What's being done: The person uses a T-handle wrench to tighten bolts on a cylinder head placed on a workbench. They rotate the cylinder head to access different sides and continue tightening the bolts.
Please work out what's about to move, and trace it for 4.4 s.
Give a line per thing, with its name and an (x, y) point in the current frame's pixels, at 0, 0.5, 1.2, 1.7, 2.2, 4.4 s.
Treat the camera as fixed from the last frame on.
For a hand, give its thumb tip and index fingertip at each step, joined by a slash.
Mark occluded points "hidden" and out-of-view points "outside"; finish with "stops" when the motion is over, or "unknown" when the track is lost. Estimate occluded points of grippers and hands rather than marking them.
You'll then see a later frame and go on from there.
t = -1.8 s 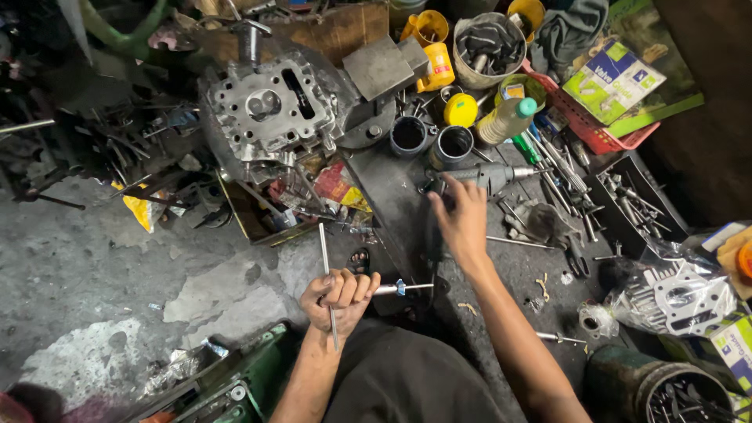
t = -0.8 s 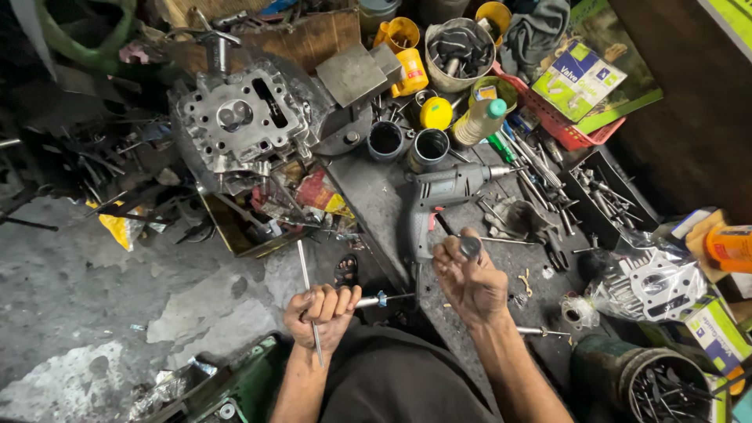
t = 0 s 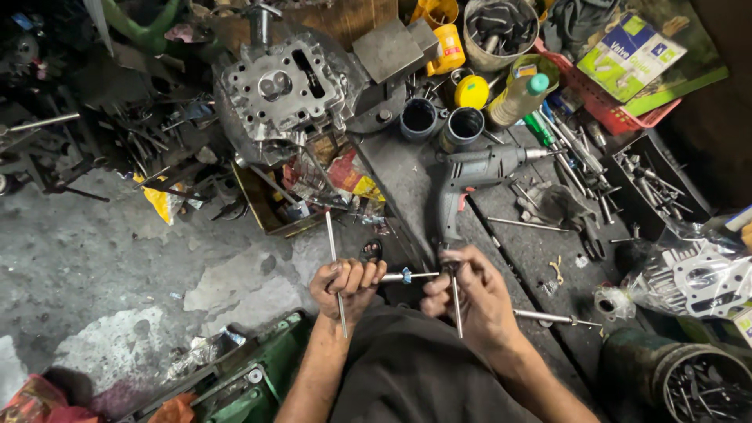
T-handle wrench with blue tip: (363, 278) (369, 318) (283, 354) (47, 367) outside outside
steel engine valve: (455, 296) (472, 342) (382, 339) (119, 320) outside hidden
left hand: (335, 265)/(331, 291) (338, 305)/(336, 330) (251, 350)/(259, 373) (4, 379)/(41, 395) outside outside
right hand: (468, 267)/(449, 258) (475, 308)/(455, 305) (380, 302)/(363, 309) (100, 281)/(95, 294) outside outside

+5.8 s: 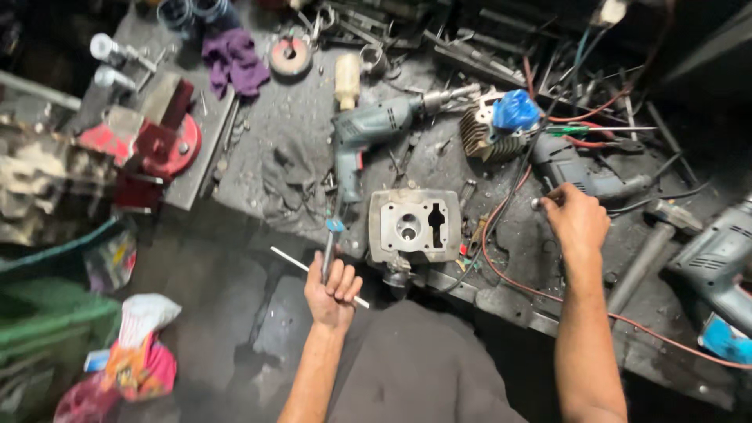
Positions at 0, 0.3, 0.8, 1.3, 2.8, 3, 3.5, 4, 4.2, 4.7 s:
T-handle wrench with blue tip: (327, 261) (342, 229) (507, 221) (429, 249) (407, 205) (411, 211) (403, 187) (420, 214) stops
aluminium cylinder head: (414, 226) (414, 226) (414, 226) (422, 225) (430, 224) (431, 221) (430, 222) stops
slim silver cylindrical tool: (466, 194) (466, 194) (466, 194) (466, 194) (466, 194) (466, 194) (466, 194) (466, 194) (477, 184) (590, 252)
left hand: (314, 252)/(335, 251) (339, 249)/(339, 222) (418, 250)/(430, 232) (394, 200)/(395, 187) (407, 183)/(404, 176) (407, 182)/(404, 177) (407, 182)/(405, 173) (412, 192)/(402, 179) (409, 193)/(395, 185) (412, 189)/(403, 184)
right hand: (542, 202)/(553, 199) (526, 211)/(534, 200) (495, 241)/(503, 209) (432, 277)/(435, 249) (419, 257)/(429, 230) (424, 257)/(432, 246) (437, 239)/(426, 232) (476, 205)/(484, 212) (464, 192)/(479, 202) (579, 249)/(583, 253)

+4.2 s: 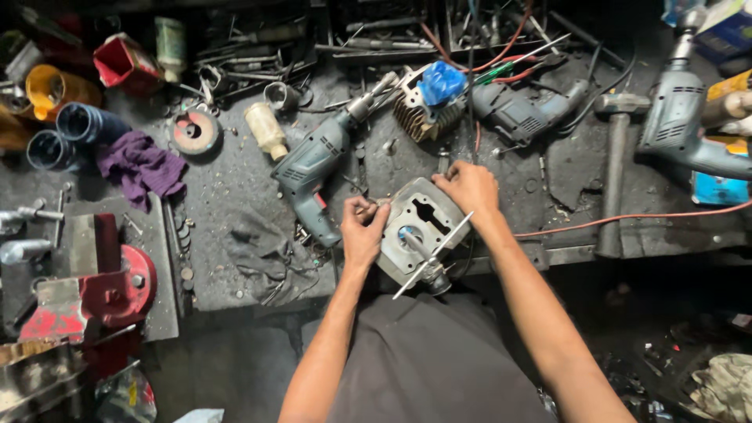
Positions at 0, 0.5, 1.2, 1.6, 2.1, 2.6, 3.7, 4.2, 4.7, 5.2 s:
T-handle wrench with blue tip: (423, 251) (423, 251) (423, 251) (423, 251) (423, 251) (423, 251) (353, 219) (367, 218) stops
aluminium cylinder head: (418, 229) (419, 227) (419, 228) (394, 221) (369, 214) (394, 220) (369, 203) (369, 198) stops
slim silver cylindrical tool: (443, 165) (574, 174) stops
left hand: (386, 208)/(369, 207) (387, 204)/(376, 203) (381, 205)/(370, 207) (353, 202)/(343, 206) (328, 194)/(316, 199) (351, 205)/(339, 207) (329, 181)/(326, 175) (325, 180)/(323, 174) (323, 174)/(321, 170) (329, 176)/(320, 166)
right hand: (435, 179)/(453, 180) (564, 178)/(568, 178) (457, 240)/(464, 214) (430, 253)/(441, 204) (412, 243)/(419, 195) (450, 218)/(450, 186) (392, 233)/(367, 216) (369, 244)/(360, 221) (378, 209)/(370, 210) (397, 217)/(399, 197)

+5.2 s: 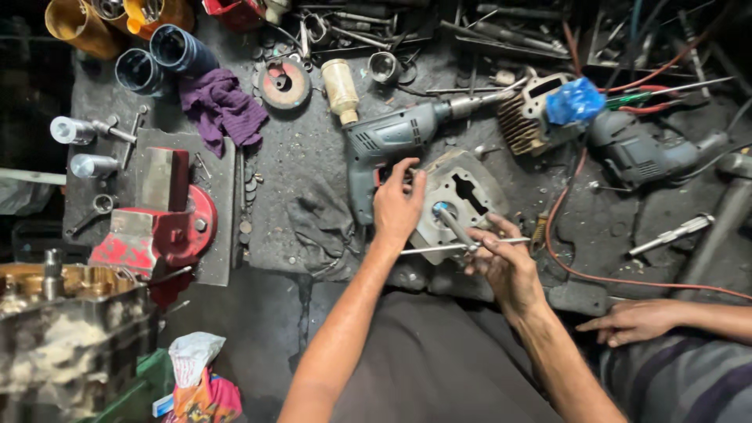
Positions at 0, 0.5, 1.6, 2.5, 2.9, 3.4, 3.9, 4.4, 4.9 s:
T-handle wrench with blue tip: (461, 233) (449, 237) (453, 253) (441, 239) (448, 246) (438, 228) (431, 224) (473, 255) (459, 244)
aluminium cylinder head: (454, 202) (451, 217) (445, 221) (434, 209) (442, 213) (437, 198) (438, 208) (443, 197) (445, 200)
left hand: (423, 173)/(414, 159) (416, 187)/(406, 175) (413, 195)/(410, 188) (408, 190)/(410, 181) stops
right hand: (492, 241)/(490, 215) (483, 245)/(502, 205) (470, 280)/(437, 245) (461, 247)/(472, 233) (457, 290)/(438, 269) (449, 258)/(450, 263) (465, 250)/(456, 209) (474, 275)/(474, 238) (469, 227)/(452, 225)

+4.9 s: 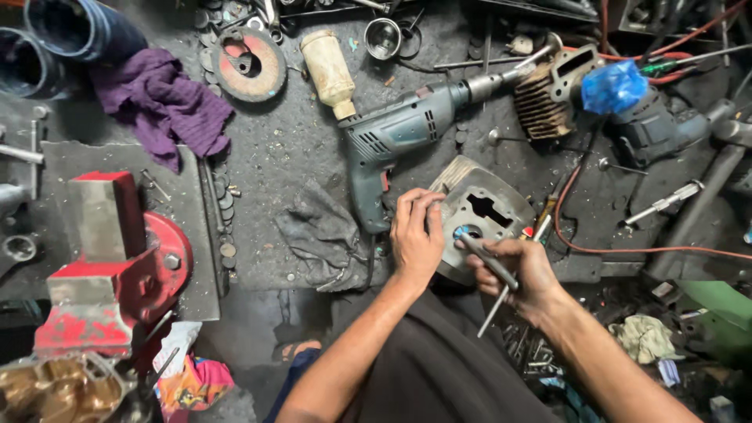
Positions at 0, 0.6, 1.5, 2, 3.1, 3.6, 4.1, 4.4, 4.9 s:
T-handle wrench with blue tip: (492, 263) (500, 258) (501, 257) (497, 260) (496, 256) (498, 255) (502, 258) (489, 254) (526, 230)
aluminium cylinder head: (477, 219) (478, 216) (477, 215) (482, 214) (479, 216) (481, 213) (466, 208) stops
left hand: (437, 204)/(439, 195) (446, 202)/(449, 193) (447, 201)/(449, 190) (446, 196)/(450, 184) (444, 198)/(449, 187) (446, 201)/(453, 187) (493, 300)/(473, 299) (459, 295)/(445, 266) (539, 219)/(529, 209)
right hand: (503, 245)/(476, 236) (498, 283)/(493, 244) (528, 304)/(515, 247) (494, 275)/(491, 244) (493, 277)/(495, 240) (511, 245)/(476, 244) (531, 294)/(519, 246) (493, 271)/(493, 238) (511, 272)/(506, 265)

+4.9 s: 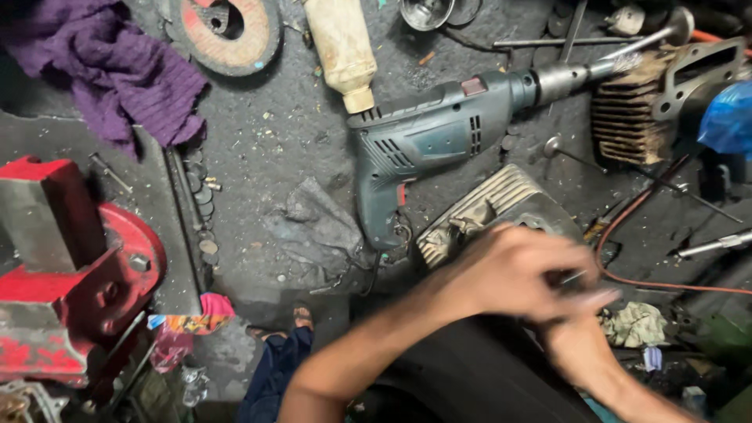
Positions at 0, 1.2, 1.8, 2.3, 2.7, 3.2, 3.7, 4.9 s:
T-handle wrench with blue tip: (569, 280) (511, 290) (511, 290) (418, 304) (420, 312) (410, 307) (446, 291) (419, 302)
aluminium cylinder head: (493, 223) (488, 213) (400, 240) stops
left hand: (601, 304)/(588, 279) (455, 317)/(467, 241) (354, 309)/(361, 272) (410, 385)/(404, 363) (380, 382)/(378, 385) (349, 387)/(346, 333) (532, 293)/(533, 240) (370, 374)/(351, 345)
right hand: (536, 313)/(531, 300) (520, 264)/(557, 216) (458, 279)/(475, 221) (490, 270)/(483, 249) (439, 356)/(415, 322) (426, 323)/(425, 264) (437, 291)/(427, 279) (423, 321)/(428, 280)

